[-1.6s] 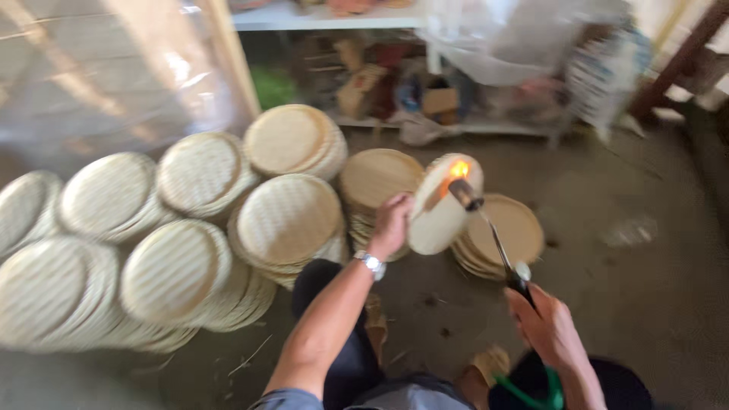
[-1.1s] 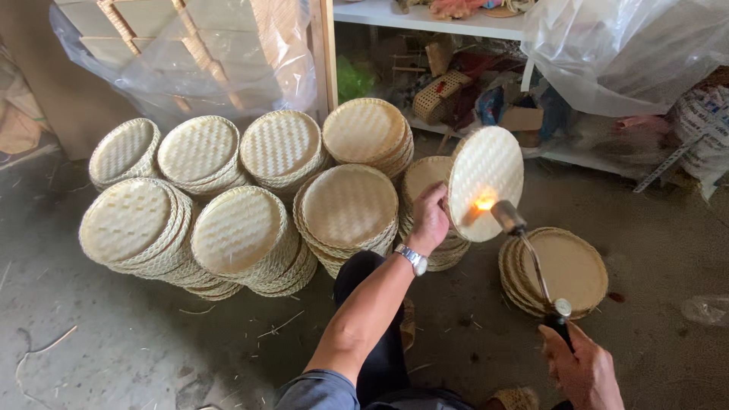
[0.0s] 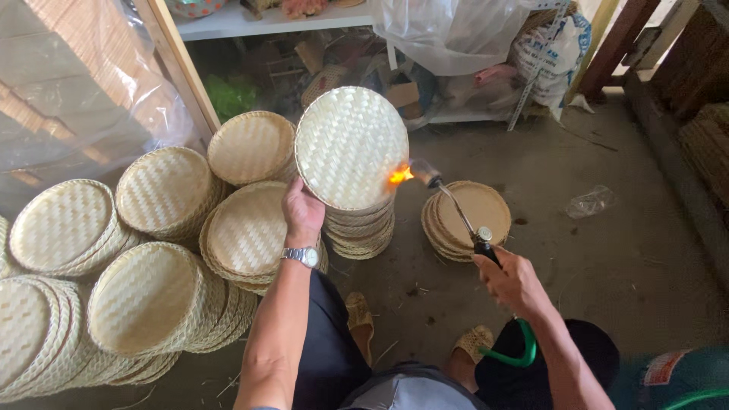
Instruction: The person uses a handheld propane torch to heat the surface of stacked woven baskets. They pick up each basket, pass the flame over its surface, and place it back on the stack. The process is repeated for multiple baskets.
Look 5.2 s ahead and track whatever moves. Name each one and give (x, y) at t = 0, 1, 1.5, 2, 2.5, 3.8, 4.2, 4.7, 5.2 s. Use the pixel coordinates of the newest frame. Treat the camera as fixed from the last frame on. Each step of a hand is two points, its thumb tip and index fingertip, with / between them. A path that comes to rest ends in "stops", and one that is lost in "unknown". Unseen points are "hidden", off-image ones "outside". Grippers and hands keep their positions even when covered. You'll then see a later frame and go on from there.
propane torch with green hose: (465, 220) (481, 215) (491, 201) (479, 202) (462, 225) (527, 193) (527, 182) (529, 184) (530, 189)
round woven bamboo tray: (352, 149) (368, 172) (381, 179) (394, 183) (394, 171) (356, 170) (347, 173) stops
left hand: (299, 176)/(306, 162) (315, 177)/(316, 175) (334, 178)/(342, 176) (356, 180)/(368, 180) (345, 170)/(369, 167) (366, 204)/(369, 199) (432, 230)/(431, 213) (443, 224)/(425, 227) (447, 225)/(434, 234)
right hand: (480, 261)/(484, 280) (498, 243)/(502, 267) (507, 231)/(511, 255) (500, 231)/(508, 255) (489, 256)/(502, 277) (532, 226)/(531, 243) (527, 213)/(524, 228) (528, 214)/(524, 229) (530, 219)/(525, 231)

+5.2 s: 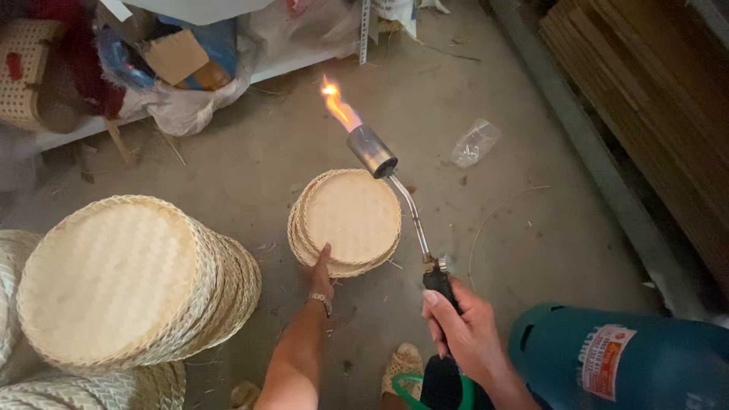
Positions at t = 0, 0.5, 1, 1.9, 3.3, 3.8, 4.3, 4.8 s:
propane torch with green hose: (420, 233) (420, 233) (416, 241) (412, 382) outside outside outside outside
round woven bamboo tray: (353, 218) (347, 246) (326, 328) (156, 294) outside outside (20, 340) (44, 342)
short stack of woven trays: (344, 225) (341, 254) (326, 333) outside stops
left hand: (329, 244)/(317, 252) (325, 288)/(318, 283) (295, 357)/(269, 360) (134, 384)/(127, 376) outside outside outside outside
right hand: (432, 293)/(430, 312) (428, 294)/(429, 313) (424, 301)/(427, 323) outside outside outside outside outside

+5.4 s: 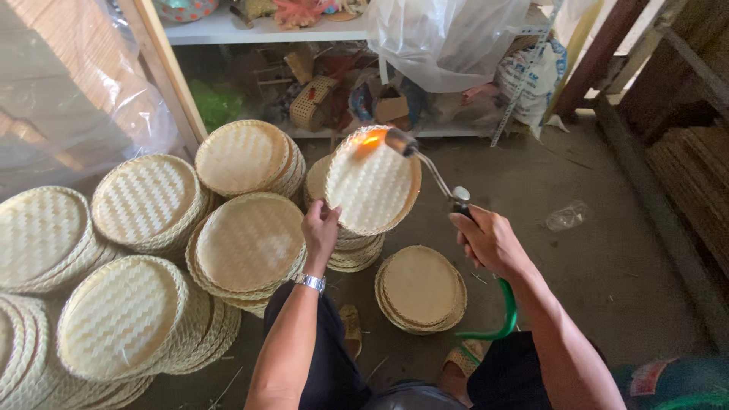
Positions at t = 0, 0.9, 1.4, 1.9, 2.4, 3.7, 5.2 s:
propane torch with green hose: (443, 186) (489, 204) (501, 194) (492, 200) (501, 207) (445, 255) (474, 218)
round woven bamboo tray: (372, 180) (371, 180) (418, 211) (429, 267) (410, 259) (357, 166) (371, 186)
left hand: (339, 208)/(332, 206) (348, 228)/(347, 221) (398, 262)/(393, 252) (374, 227)/(369, 206) (379, 224)/(383, 214) (328, 200)/(322, 193) (335, 210)/(333, 201)
right hand: (455, 219)/(460, 239) (473, 243)/(476, 254) (469, 235)/(478, 238) (485, 254)/(492, 250) (500, 242)/(501, 258) (462, 285)/(464, 288) (486, 241)/(496, 266)

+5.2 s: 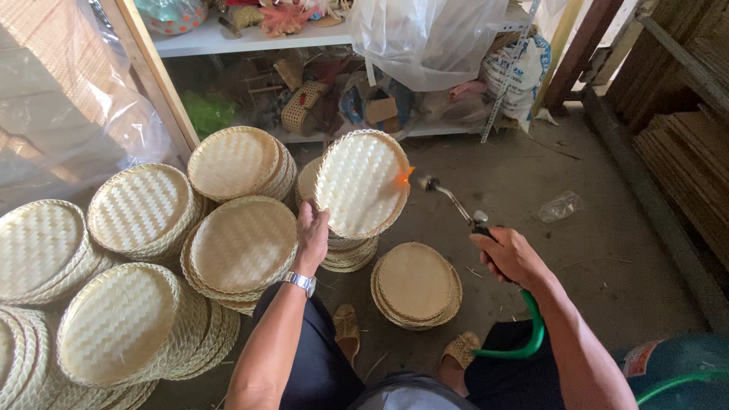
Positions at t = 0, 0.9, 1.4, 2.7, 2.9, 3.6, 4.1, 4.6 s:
propane torch with green hose: (461, 210) (454, 192) (450, 235) (476, 169) (481, 219) (433, 238) (438, 249) (451, 231)
round woven bamboo tray: (362, 184) (378, 194) (377, 200) (409, 228) (392, 202) (375, 175) (335, 151) (326, 153)
left hand: (328, 209)/(326, 200) (343, 213)/(340, 211) (339, 216)/(326, 190) (407, 222)/(400, 230) (361, 187)/(363, 197) (332, 185)/(340, 183) (288, 178)/(293, 165) (268, 183)/(274, 171)
right hand: (474, 232)/(484, 256) (468, 222)/(467, 239) (470, 260)/(478, 285) (429, 248)/(437, 265) (450, 259)/(457, 277) (457, 270)/(456, 276) (459, 285)/(459, 293) (468, 270)/(476, 292)

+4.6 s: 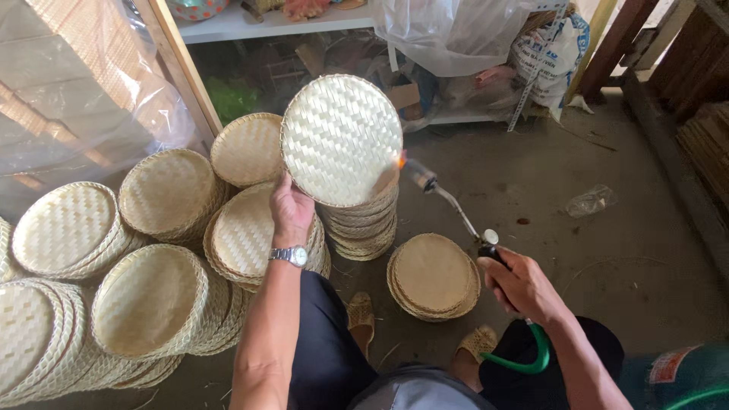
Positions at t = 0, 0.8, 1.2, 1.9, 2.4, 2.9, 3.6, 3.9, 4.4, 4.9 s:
propane torch with green hose: (467, 221) (488, 208) (489, 211) (496, 206) (483, 205) (481, 232) (505, 204) (507, 211) (508, 204) (500, 202)
round woven bamboo tray: (342, 140) (354, 165) (360, 176) (388, 191) (391, 187) (384, 156) (377, 129) (350, 130) (356, 166) (358, 166)
left hand: (284, 170)/(290, 158) (289, 170)/(294, 167) (302, 172)/(309, 172) (350, 181)/(358, 182) (363, 185)/(371, 178) (338, 164)/(344, 157) (360, 149)/(362, 139) (367, 164)/(371, 160) (363, 207)/(366, 207) (377, 210)/(376, 201)
right hand: (483, 262)/(491, 285) (507, 243)/(511, 267) (511, 242)/(516, 266) (521, 235)/(527, 260) (501, 242)/(510, 267) (504, 262)/(514, 286) (517, 243)/(521, 266) (522, 247)/(523, 269) (522, 241)/(522, 261) (514, 236)/(514, 254)

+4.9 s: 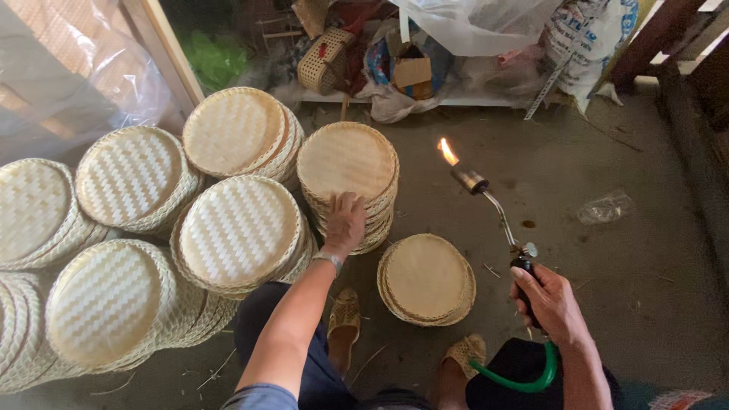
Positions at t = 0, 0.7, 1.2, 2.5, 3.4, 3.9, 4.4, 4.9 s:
propane torch with green hose: (507, 228) (505, 224) (503, 224) (508, 229) (537, 241) (537, 266) (549, 281) (474, 289)
round woven bamboo tray: (426, 276) (426, 276) (430, 282) (421, 292) (390, 314) (410, 263) (400, 192) (372, 151)
left hand: (366, 215)/(365, 204) (398, 297)/(381, 278) (400, 294)/(380, 286) (393, 294)/(378, 279) (363, 281)/(360, 261) (363, 260)/(359, 247) (369, 235)/(355, 216) (349, 210)/(335, 197)
right hand: (517, 271)/(515, 290) (509, 266)/(504, 282) (507, 268)/(505, 285) (505, 273)/(508, 290) (525, 287)/(523, 302) (514, 312)/(518, 322) (541, 335)/(538, 350) (489, 339)/(487, 343)

